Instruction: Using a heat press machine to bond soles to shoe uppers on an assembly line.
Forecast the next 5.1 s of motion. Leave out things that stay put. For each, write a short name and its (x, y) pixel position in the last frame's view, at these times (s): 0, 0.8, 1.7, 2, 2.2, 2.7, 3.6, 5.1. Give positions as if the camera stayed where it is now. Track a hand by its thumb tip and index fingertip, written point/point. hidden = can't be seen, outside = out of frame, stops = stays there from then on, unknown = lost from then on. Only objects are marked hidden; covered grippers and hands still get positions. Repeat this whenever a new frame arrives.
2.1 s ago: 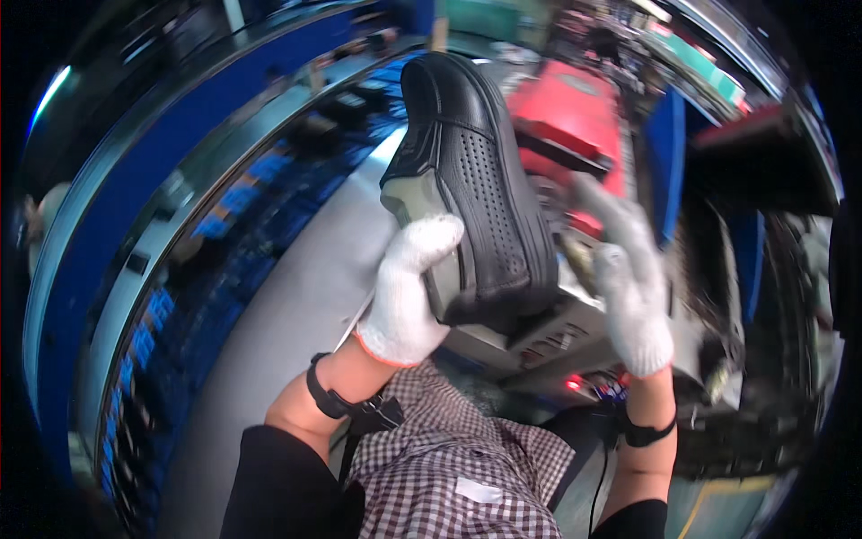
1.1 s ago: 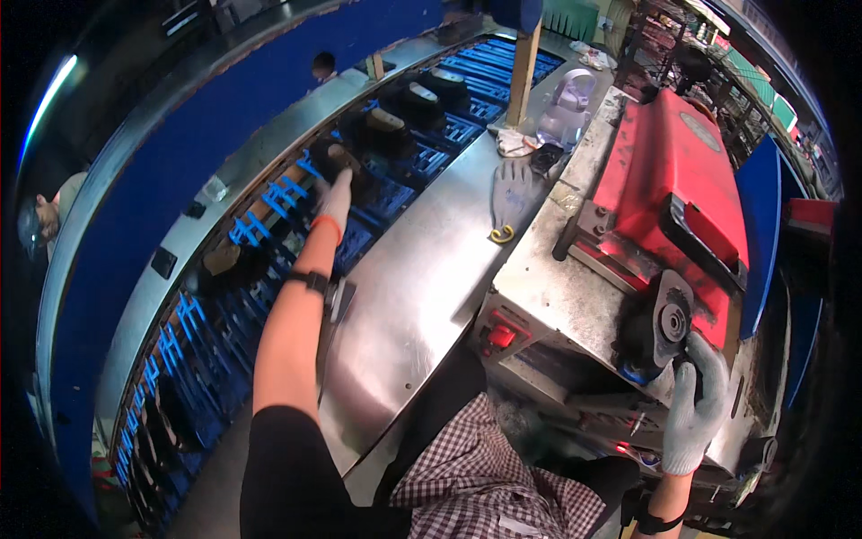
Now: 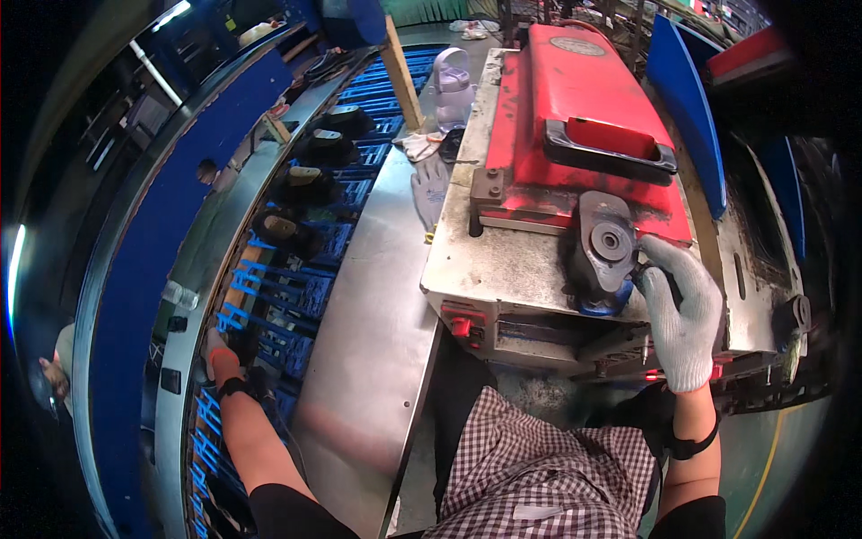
black shoe on green last: (229, 357) (230, 351) (449, 343) (709, 277) (766, 247) (743, 202) hidden hidden
red press lid with black handle: (590, 121) (590, 121) (590, 121) (590, 121) (590, 121) (590, 121) (590, 121) (601, 105)
red press lid with black handle: (748, 67) (748, 67) (748, 67) (748, 67) (748, 67) (759, 101) (771, 172) (769, 182)
press latch with tape-wrapped handle: (622, 253) (623, 253) (641, 278) stops
left hand: (212, 325)/(220, 341) (224, 322)/(222, 341) (448, 504)/(463, 327) (716, 388)/(678, 256) (824, 258)/(781, 107) unknown
right hand: (655, 274)/(653, 244) (652, 274)/(650, 246) (661, 351)/(682, 268) (757, 370)/(755, 275) (811, 271)/(785, 238) (746, 218)/(752, 178) (770, 371)/(775, 346) (703, 304)/(706, 263)

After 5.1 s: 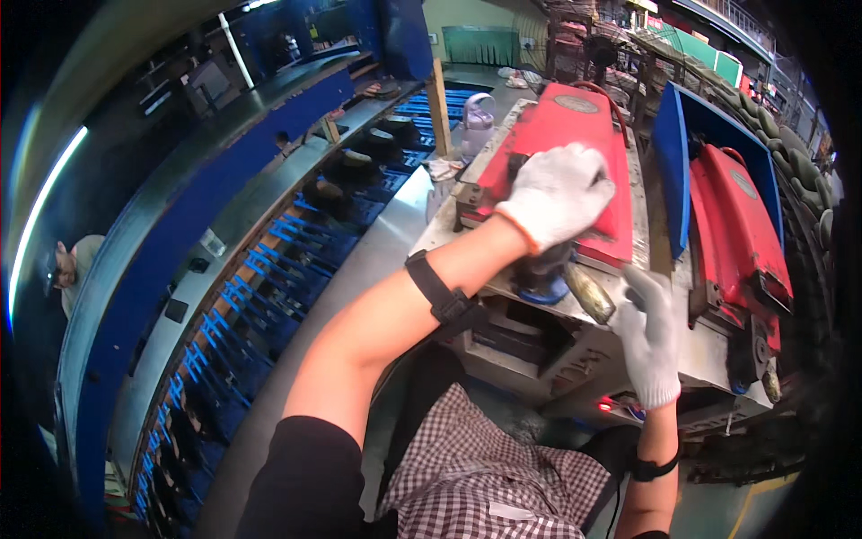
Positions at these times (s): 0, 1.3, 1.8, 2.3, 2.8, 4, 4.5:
red press lid with black handle: (566, 148) (579, 160) (579, 149) stops
left hand: (613, 196)/(599, 185) (607, 230)/(592, 220) (610, 229)/(588, 219) stops
right hand: (633, 311)/(636, 275) (578, 292)/(584, 244) (583, 284)/(585, 244) (593, 294)/(568, 270) (596, 289)/(573, 271) (611, 285)/(579, 270) (613, 286)/(580, 270)

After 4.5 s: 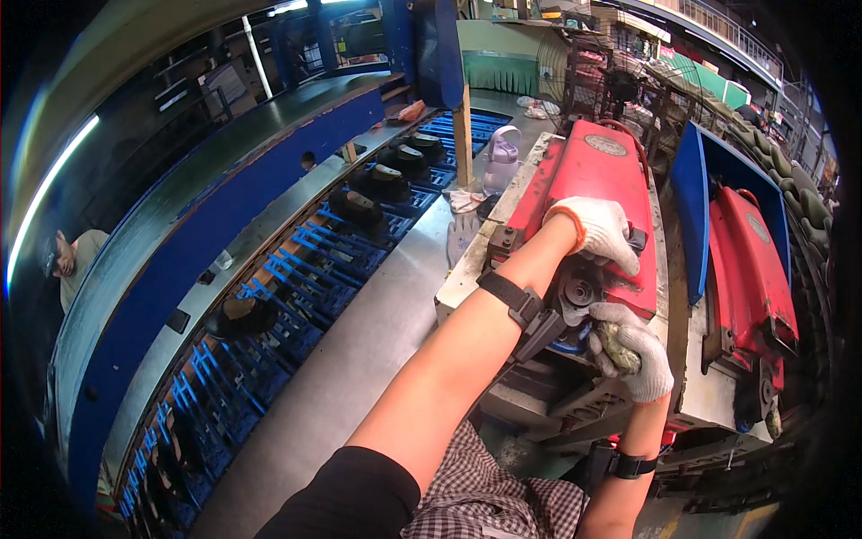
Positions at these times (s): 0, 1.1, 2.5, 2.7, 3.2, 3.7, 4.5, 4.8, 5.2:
red press lid with black handle: (595, 186) (598, 188) (599, 187) (599, 188) (598, 186) (600, 187) (612, 186) (623, 170) (647, 114)
press latch with tape-wrapped handle: (599, 321) (603, 323) (603, 320) (603, 321) (604, 322) (605, 323) (560, 325) stops
left hand: (630, 275)/(604, 261) (632, 274)/(605, 261) (633, 274)/(606, 261) (633, 274)/(606, 261) (633, 273)/(606, 259) (636, 274)/(607, 260) (631, 246)/(624, 226) (645, 150)/(647, 120) (656, 137)/(657, 84)

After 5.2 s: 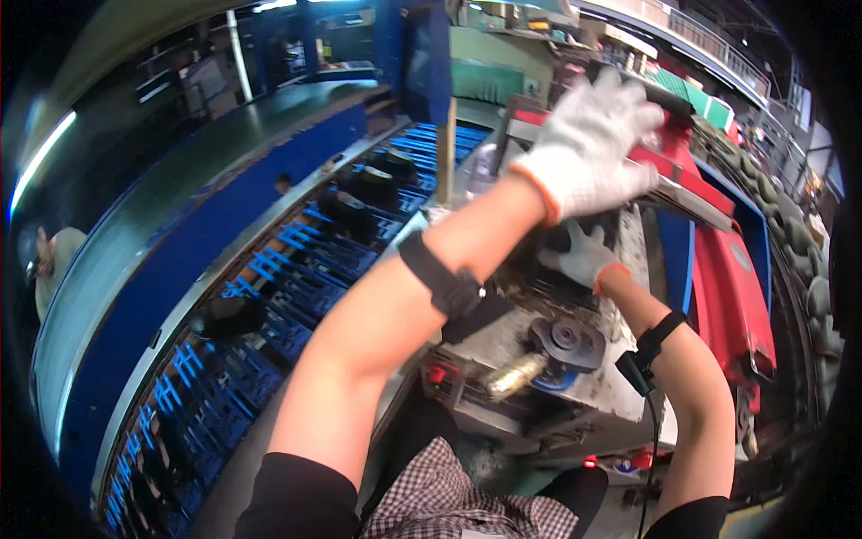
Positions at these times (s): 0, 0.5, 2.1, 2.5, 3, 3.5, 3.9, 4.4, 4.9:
black shoe on green last: (555, 243) (563, 234) (320, 236) stops
black shoe on green last: (229, 318) (229, 318) (242, 317) (346, 274) (574, 243) (580, 234) (586, 265) hidden hidden
red press lid with black handle: (640, 148) (617, 154) (617, 154) (617, 154) (617, 154) (623, 149) (608, 198) (582, 229) (581, 234)
press latch with tape-wrapped handle: (541, 361) (541, 361) (541, 361) (541, 361) (541, 361) (541, 361) (541, 361) (536, 361) (572, 351)
left hand: (648, 174)/(655, 119) (416, 256)/(465, 265) (224, 293)/(235, 287) (301, 295)/(345, 273) (547, 224)/(537, 156) (635, 91)/(632, 48) (643, 176)/(621, 154) (605, 305)/(575, 293) (602, 259)/(578, 263)
right hand: (542, 257)/(573, 213) (600, 232)/(573, 211) (607, 377)/(611, 336) (533, 319)/(531, 268) (569, 213)/(586, 198) (563, 240)/(584, 217) (541, 407)/(526, 391) (535, 365)/(499, 356) (707, 410)/(705, 386)

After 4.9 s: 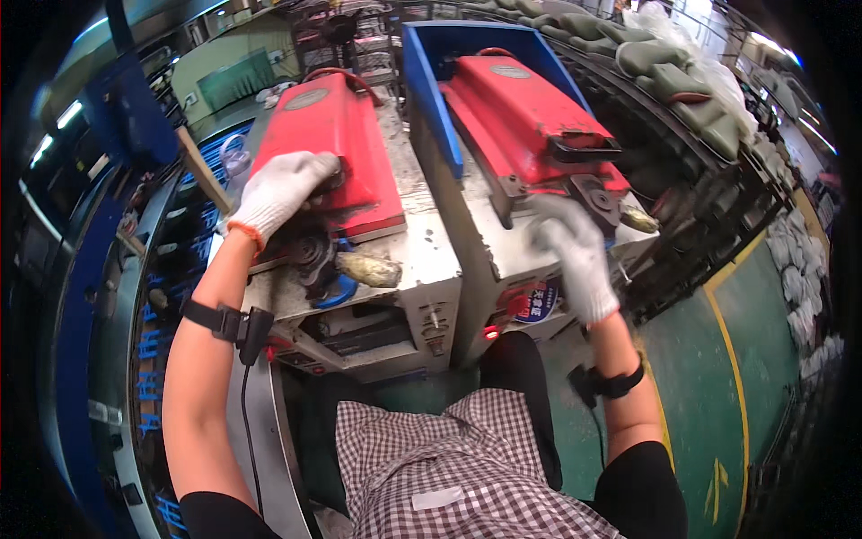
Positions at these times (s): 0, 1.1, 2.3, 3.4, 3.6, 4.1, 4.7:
black shoe on green last: hidden (525, 135) (172, 333) (152, 344) stops
black shoe on green last: (152, 452) (152, 452) (152, 452) (155, 436) (154, 432) (153, 432) (499, 180)
red press lid with black handle: (528, 121) (589, 33) (546, 37) stops
left hand: (332, 164)/(322, 181) (548, 44)/(549, 8) (191, 336)/(196, 332) (144, 424)/(162, 463) (143, 426)/(157, 437) (166, 469)/(161, 425) (398, 186)/(346, 134)
right hand: (546, 224)/(532, 203) (542, 157)/(557, 123) (381, 258)/(356, 222) (386, 260)/(371, 243) (380, 271)/(367, 245) (308, 128)/(326, 95) (557, 171)/(522, 194)

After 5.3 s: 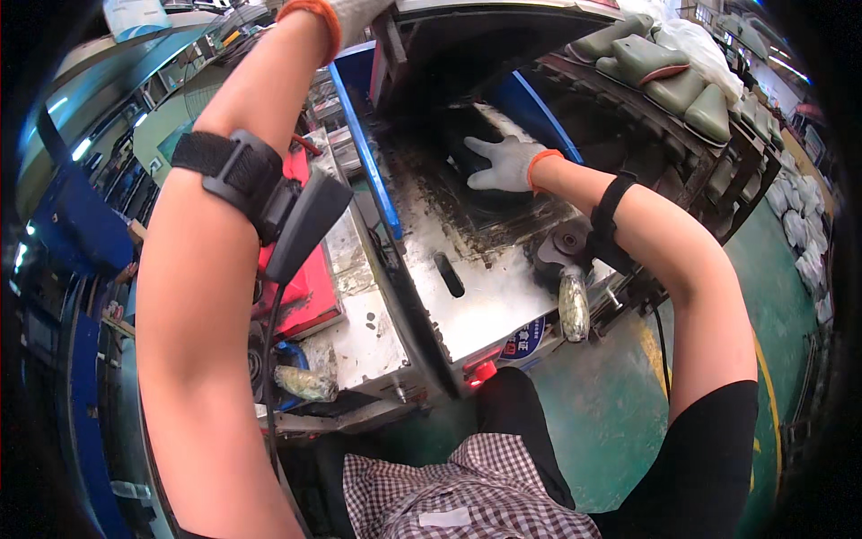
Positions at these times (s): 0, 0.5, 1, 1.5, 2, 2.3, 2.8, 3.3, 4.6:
black shoe on green last: (482, 162) (511, 164) hidden hidden hidden hidden hidden hidden hidden
red press lid with black handle: (299, 269) (299, 269) (299, 269) (299, 269) (247, 249) (243, 248) (240, 253) (239, 250) (245, 257)
red press lid with black handle: (485, 40) (527, 46) (501, 149) (492, 146) (481, 141) stops
press latch with tape-wrapped handle: (294, 377) (294, 377) (294, 377) (294, 377) (279, 356) (275, 357) (281, 355) stops
press latch with tape-wrapped handle: (571, 276) (571, 276) (581, 263) (601, 240) (598, 255) stops
left hand: outside (455, 17)/(448, 3) (481, 213)/(468, 169) (492, 240)/(458, 195) (283, 282)/(272, 278) (309, 284)/(295, 287) (305, 285)/(287, 281) (304, 285)/(286, 274) (302, 287)/(289, 270)
right hand: (483, 185)/(480, 138) (501, 204)/(498, 157) (570, 327)/(559, 309) (649, 229)/(646, 209) (321, 365)/(303, 326) (307, 363)/(288, 325) (313, 359)/(294, 323) stops

